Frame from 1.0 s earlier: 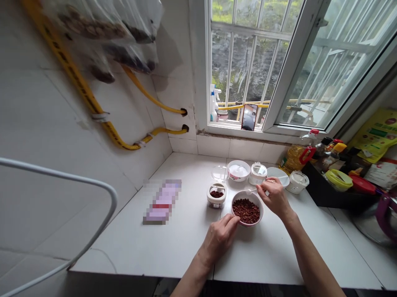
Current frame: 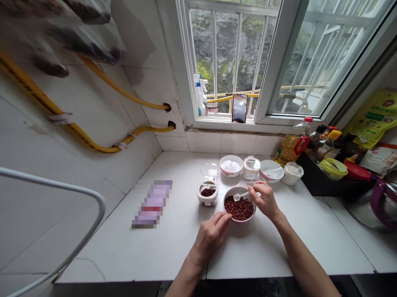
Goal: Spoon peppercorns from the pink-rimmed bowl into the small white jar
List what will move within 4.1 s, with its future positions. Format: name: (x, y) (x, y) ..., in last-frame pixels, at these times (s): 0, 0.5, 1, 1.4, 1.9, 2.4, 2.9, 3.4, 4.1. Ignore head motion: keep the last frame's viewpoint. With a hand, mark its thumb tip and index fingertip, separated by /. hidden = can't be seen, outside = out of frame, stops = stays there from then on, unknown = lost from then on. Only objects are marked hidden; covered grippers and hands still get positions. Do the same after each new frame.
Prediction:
small white plastic spoon: (242, 196) (234, 201) (235, 199) (237, 195) (232, 186) (222, 187) (237, 196) stops
right hand: (249, 186)/(255, 199) (240, 191)/(247, 205) (243, 189)/(248, 203) (246, 185)/(249, 201) (244, 176)/(245, 192) (233, 182)/(235, 192) (244, 188)/(250, 200) stops

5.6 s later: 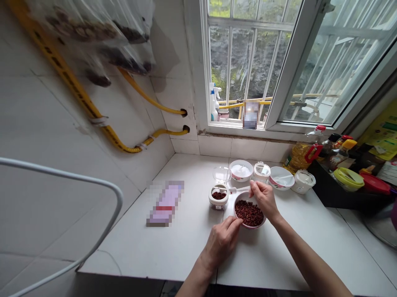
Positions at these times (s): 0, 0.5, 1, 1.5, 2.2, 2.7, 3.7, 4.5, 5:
small white plastic spoon: (239, 190) hidden hidden hidden (245, 201) (244, 203) (249, 200) stops
right hand: (250, 181)/(250, 197) (208, 190)/(212, 195) unknown

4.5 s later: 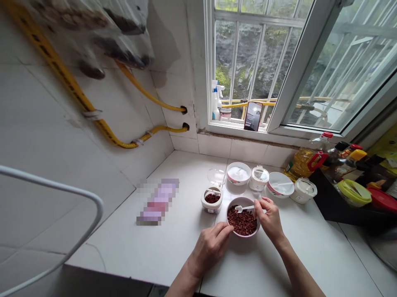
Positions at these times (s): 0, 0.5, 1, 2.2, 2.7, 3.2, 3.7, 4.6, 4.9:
small white plastic spoon: (244, 208) (246, 207) (246, 207) (231, 195) (239, 200) (242, 209) (240, 212) (241, 209) (241, 208)
right hand: (255, 200)/(257, 216) (256, 199)/(259, 215) (256, 199)/(260, 215) (243, 189)/(243, 205) (247, 194)/(250, 209) (250, 201)/(254, 215) (248, 202)/(252, 218) (251, 201)/(253, 217) (252, 199)/(254, 217)

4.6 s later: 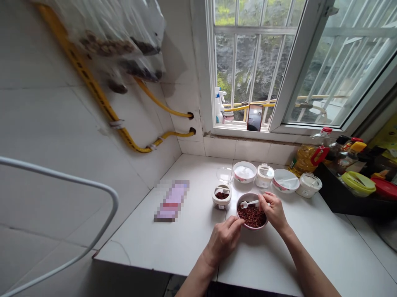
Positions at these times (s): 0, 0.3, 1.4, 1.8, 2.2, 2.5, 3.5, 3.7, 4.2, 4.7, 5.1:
small white plastic spoon: (249, 203) (249, 202) (251, 197) (246, 204) (247, 207) (248, 204) (250, 199) (246, 193) (242, 191) (248, 204) (247, 208)
right hand: (258, 195)/(261, 210) (259, 193)/(262, 210) (262, 189)/(261, 205) (253, 196)/(258, 211) (253, 196)/(259, 212) (257, 194)/(261, 213) (259, 190)/(261, 206) (256, 185)/(257, 202) (250, 186)/(254, 200) (255, 194)/(261, 209) (252, 197)/(261, 212)

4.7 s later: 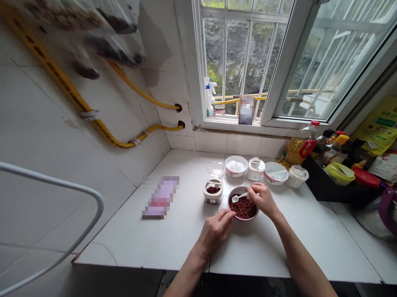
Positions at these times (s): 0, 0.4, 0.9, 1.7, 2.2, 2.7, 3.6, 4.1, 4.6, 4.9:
small white plastic spoon: (240, 196) (238, 200) (240, 197) (234, 184) (240, 187) (242, 194) stops
right hand: (247, 187)/(253, 201) (244, 190)/(252, 204) (246, 187)/(252, 203) (245, 179)/(244, 193) (247, 181)/(251, 193) (245, 187)/(252, 199) stops

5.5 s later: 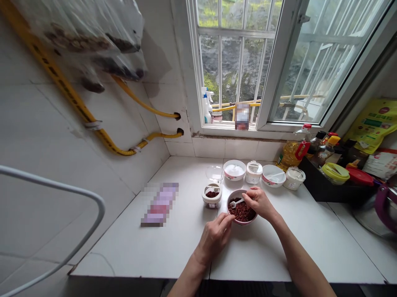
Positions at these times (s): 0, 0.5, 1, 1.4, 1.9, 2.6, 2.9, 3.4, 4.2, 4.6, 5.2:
small white plastic spoon: (238, 202) (239, 198) (219, 192) (243, 193) (238, 199) (237, 201) (237, 199) (240, 197) (238, 199) (239, 198) (240, 196)
left hand: (228, 222)/(236, 217) (228, 223)/(237, 218) (227, 223)/(235, 221) (228, 222)/(236, 218) (228, 222)/(236, 217) (228, 222)/(236, 218) (228, 222)/(236, 218) (228, 222)/(236, 218) (235, 220)/(234, 220) (236, 221)/(235, 220) (232, 221)/(236, 219)
right hand: (242, 193)/(251, 206) (245, 188)/(250, 203) (226, 190)/(230, 200) (247, 186)/(253, 199) (242, 191)/(249, 204) (242, 191)/(250, 205) (243, 190)/(250, 205) (246, 188)/(252, 202) (244, 190)/(251, 204) (245, 188)/(252, 202) (246, 186)/(251, 200)

